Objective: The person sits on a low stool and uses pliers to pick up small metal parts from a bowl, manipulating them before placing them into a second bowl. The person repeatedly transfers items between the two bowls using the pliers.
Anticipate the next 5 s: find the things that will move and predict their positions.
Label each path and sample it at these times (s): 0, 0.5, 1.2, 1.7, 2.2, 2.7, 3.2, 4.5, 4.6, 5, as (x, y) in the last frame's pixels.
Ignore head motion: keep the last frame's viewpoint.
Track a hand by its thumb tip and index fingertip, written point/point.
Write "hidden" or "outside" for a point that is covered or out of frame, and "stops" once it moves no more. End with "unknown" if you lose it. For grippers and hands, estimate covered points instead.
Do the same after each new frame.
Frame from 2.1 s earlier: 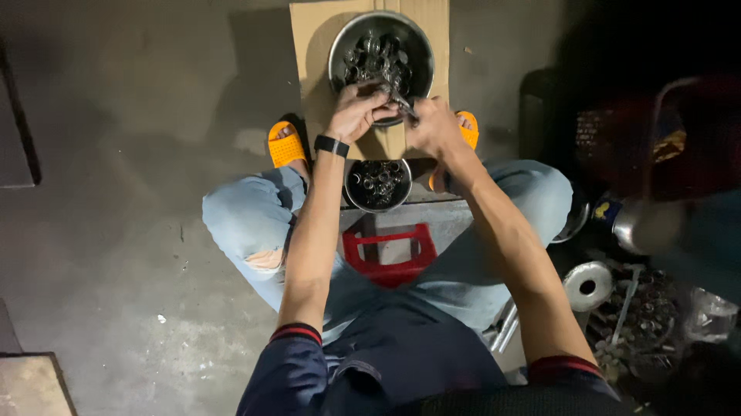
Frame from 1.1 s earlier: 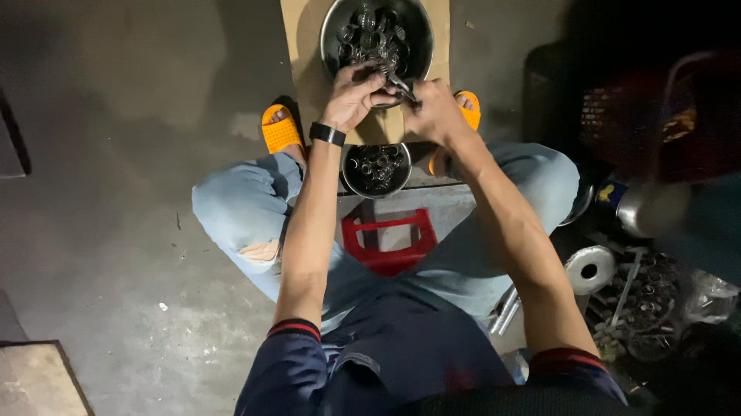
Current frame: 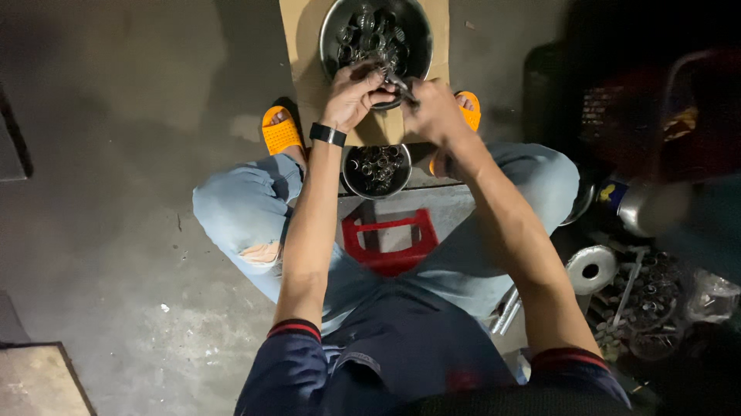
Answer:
metal pliers: (401, 87) (403, 86) (399, 92) (402, 87) (401, 86) (400, 86) (399, 82) (471, 53) (474, 51) (499, 41)
small metal bearing ring: (382, 73) (385, 72) (380, 75) (384, 71) (383, 73) (380, 72) (376, 71) hidden hidden (384, 90)
left hand: (379, 78)/(383, 65) (379, 77)/(384, 66) (379, 76)/(383, 70) (380, 73)/(383, 69) (379, 75)/(384, 67) (378, 75)/(382, 68) (371, 71)/(374, 66) (374, 75)/(376, 68) (373, 73)/(375, 63) (373, 101)/(374, 69)
right hand: (403, 104)/(414, 108) (406, 99)/(420, 106) (413, 109)/(418, 113) (408, 98)/(417, 102) (407, 99)/(415, 106) (407, 102)/(417, 113) (407, 99)/(416, 106) (462, 69)/(486, 91) (463, 67)/(492, 88) (479, 57)/(476, 75)

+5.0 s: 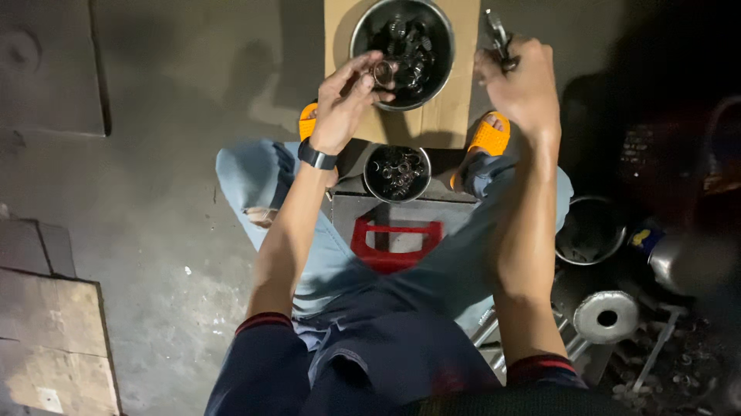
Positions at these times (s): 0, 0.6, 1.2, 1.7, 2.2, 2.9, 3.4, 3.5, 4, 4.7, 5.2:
metal pliers: (500, 40) (501, 61) (502, 80) (504, 54) (496, 54) (416, 87) (409, 86) (408, 87) (414, 95) stops
left hand: (370, 80)/(378, 53) (396, 182)/(395, 173) (391, 185)/(386, 187) (394, 57)/(400, 48) (385, 48)/(396, 28) (387, 86)/(385, 63) (392, 85)/(391, 62) (391, 84)/(392, 62) (385, 81)/(392, 79) stops
right hand: (480, 54)/(476, 71) (482, 77)/(468, 82) (487, 75)/(483, 84) (486, 65)/(504, 78) (483, 67)/(489, 70) (422, 101)/(427, 107) (414, 98)/(413, 94) (413, 99)/(413, 93) (413, 106)/(425, 108) (408, 114)/(428, 115) (410, 109)/(423, 114)

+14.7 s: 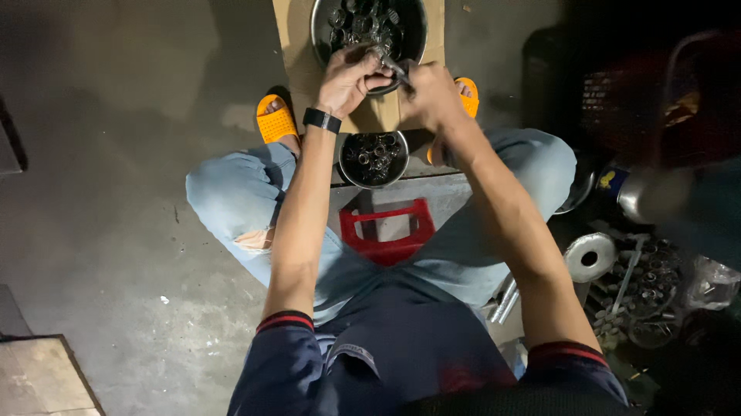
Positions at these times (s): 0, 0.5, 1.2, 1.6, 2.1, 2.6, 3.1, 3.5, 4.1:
metal pliers: (398, 73) (396, 74) (399, 75) (394, 74) (396, 73) (397, 77) (397, 75) (396, 72) (493, 26)
left hand: (374, 62)/(379, 49) (375, 62)/(379, 53) (374, 62)/(381, 50) (376, 61)/(380, 52) (375, 62)/(379, 57) (371, 64)/(375, 50) (371, 62)/(378, 49) (375, 60)/(378, 54) (365, 47)/(365, 32)
right hand: (403, 86)/(405, 90) (399, 88)/(409, 92) (396, 85)/(405, 93) (405, 84)/(409, 91) (400, 89)/(408, 100) (395, 90)/(406, 100) (393, 91)/(400, 100) (403, 90)/(405, 98) (476, 45)/(471, 52)

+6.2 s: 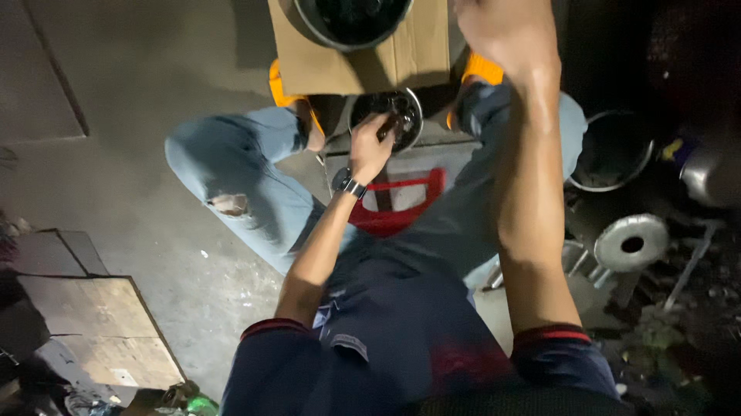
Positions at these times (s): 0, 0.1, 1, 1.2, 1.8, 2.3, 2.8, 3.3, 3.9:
metal pliers: hidden outside outside outside (359, 16) (360, 23) (365, 19) (358, 26) (360, 25)
small metal bearing ring: hidden hidden outside outside (332, 3) (326, 10) (335, 7) stops
left hand: (392, 128)/(394, 118) (389, 101)/(389, 93) outside (338, 10)/outside (336, 19)/outside (317, 4)/(328, 9) (330, 8)/(338, 5) (334, 11)/(343, 10) (331, 4)/(340, 6)

